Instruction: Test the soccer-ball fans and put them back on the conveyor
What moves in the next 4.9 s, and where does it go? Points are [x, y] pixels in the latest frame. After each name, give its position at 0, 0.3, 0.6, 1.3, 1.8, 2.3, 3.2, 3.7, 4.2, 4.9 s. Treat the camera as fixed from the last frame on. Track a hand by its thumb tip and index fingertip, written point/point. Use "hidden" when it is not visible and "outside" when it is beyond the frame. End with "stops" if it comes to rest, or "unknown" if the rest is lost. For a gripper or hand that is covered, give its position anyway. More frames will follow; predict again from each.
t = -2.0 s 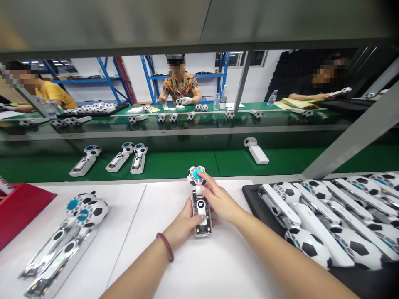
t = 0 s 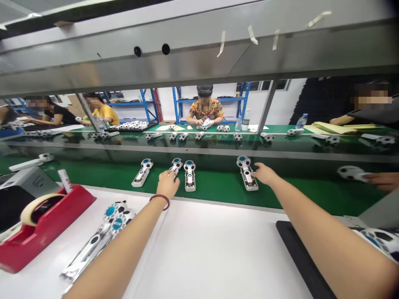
soccer-ball handheld fan: [247, 173] [258, 172] stops
soccer-ball handheld fan: [174, 170] [177, 169] [184, 171] [217, 227] [217, 217] stops
soccer-ball handheld fan: [190, 175] [190, 175] [199, 170] hidden [273, 218] [256, 217] [257, 217] [256, 217] stops
left hand: [178, 177]/[179, 174] [178, 171]/[175, 171] [186, 173]/[185, 176] [212, 203]/[209, 197] [219, 221]/[217, 220] [222, 231]/[220, 221] [222, 231]/[218, 218] [221, 230]/[220, 217] [224, 233]/[217, 215] [223, 234]/[217, 214]
right hand: [248, 169]/[250, 163] [205, 176]/[211, 166] [191, 180]/[199, 170] [253, 194]/[245, 189] [242, 213]/[240, 213] [242, 229]/[238, 208] [240, 229]/[237, 208] [240, 228]/[238, 207] [243, 234]/[239, 209] [243, 235]/[240, 208]

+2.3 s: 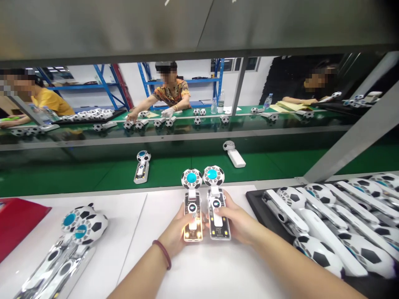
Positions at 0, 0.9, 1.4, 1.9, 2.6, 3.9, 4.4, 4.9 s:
soccer-ball handheld fan: [192, 205] [191, 204] [192, 205] [192, 204] [192, 204] hidden [159, 160] [158, 161]
soccer-ball handheld fan: [216, 203] [217, 202] [217, 202] [216, 202] [217, 202] hidden [256, 152] [208, 162]

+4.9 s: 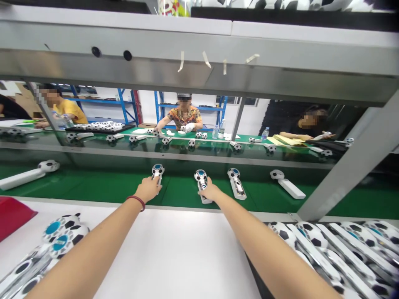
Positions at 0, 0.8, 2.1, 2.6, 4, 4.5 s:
soccer-ball handheld fan: [203, 185] [182, 224] [185, 225] [184, 227] hidden [215, 163]
left hand: [165, 185]/[163, 180] [183, 182]/[179, 165] [187, 186]/[183, 167] [186, 187]/[182, 167] [169, 188]/[189, 175] [125, 165]/[135, 170]
right hand: [201, 188]/[206, 180] [183, 240]/[176, 222] [185, 244]/[181, 229] [183, 255]/[180, 236] [180, 201]/[158, 167] [189, 164]/[195, 157]

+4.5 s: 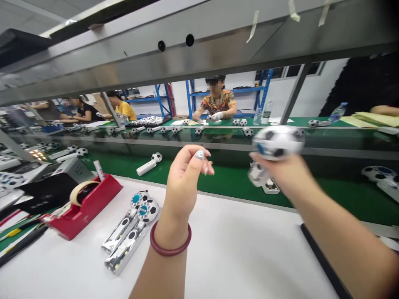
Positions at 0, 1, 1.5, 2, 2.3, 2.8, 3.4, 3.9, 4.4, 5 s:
soccer-ball handheld fan: [277, 152] [393, 183] stops
left hand: [203, 151]/[211, 157] [251, 181]/[253, 142] [257, 225]/[303, 190] [265, 224]/[300, 178] [269, 216]/[300, 178] [276, 229]/[292, 177] [284, 231]/[290, 173] [271, 229]/[280, 171] [258, 221]/[264, 171] [264, 226]/[274, 175]
right hand: [242, 152]/[247, 145] [324, 235]/[329, 189] [249, 233]/[291, 177] [291, 298]/[323, 208] outside/[306, 212] [291, 246]/[291, 219] [279, 238]/[273, 241] [277, 237]/[276, 244] [277, 231]/[268, 232] [277, 226]/[271, 230]

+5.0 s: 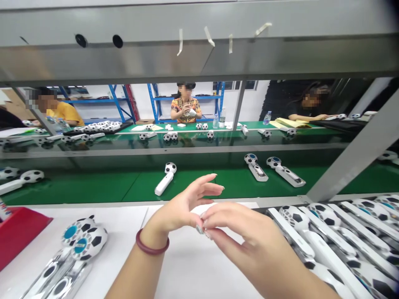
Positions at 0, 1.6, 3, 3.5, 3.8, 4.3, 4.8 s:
soccer-ball handheld fan: [166, 179] [219, 179] [203, 218] stops
right hand: [212, 227]/[204, 234] [224, 193]/[222, 172] [207, 205]/[196, 196] [208, 205]/[195, 196] [207, 205]/[195, 195] [204, 207]/[196, 193] [200, 211]/[209, 182]

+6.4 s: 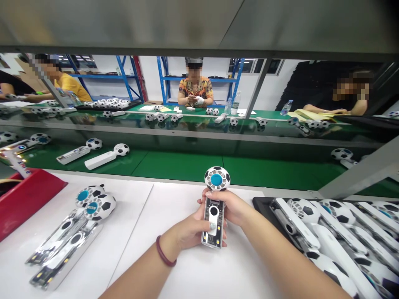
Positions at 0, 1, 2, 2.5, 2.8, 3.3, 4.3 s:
soccer-ball handheld fan: [214, 208] [227, 156] [232, 157] stops
soccer-ball handheld fan: [107, 156] [107, 156] [107, 156] [107, 156] [107, 156] [107, 156] [196, 187]
left hand: [215, 226]/[219, 205] [207, 198]/[207, 203] [201, 193]/[198, 206] [201, 193]/[203, 196] [199, 193]/[200, 197] [187, 182]/[189, 191] [188, 188]/[198, 196]
right hand: [206, 195]/[205, 197] [217, 156]/[222, 150] [206, 188]/[202, 185] [198, 201]/[193, 188] [197, 202]/[191, 191] [196, 206]/[190, 196] [209, 180]/[206, 166]

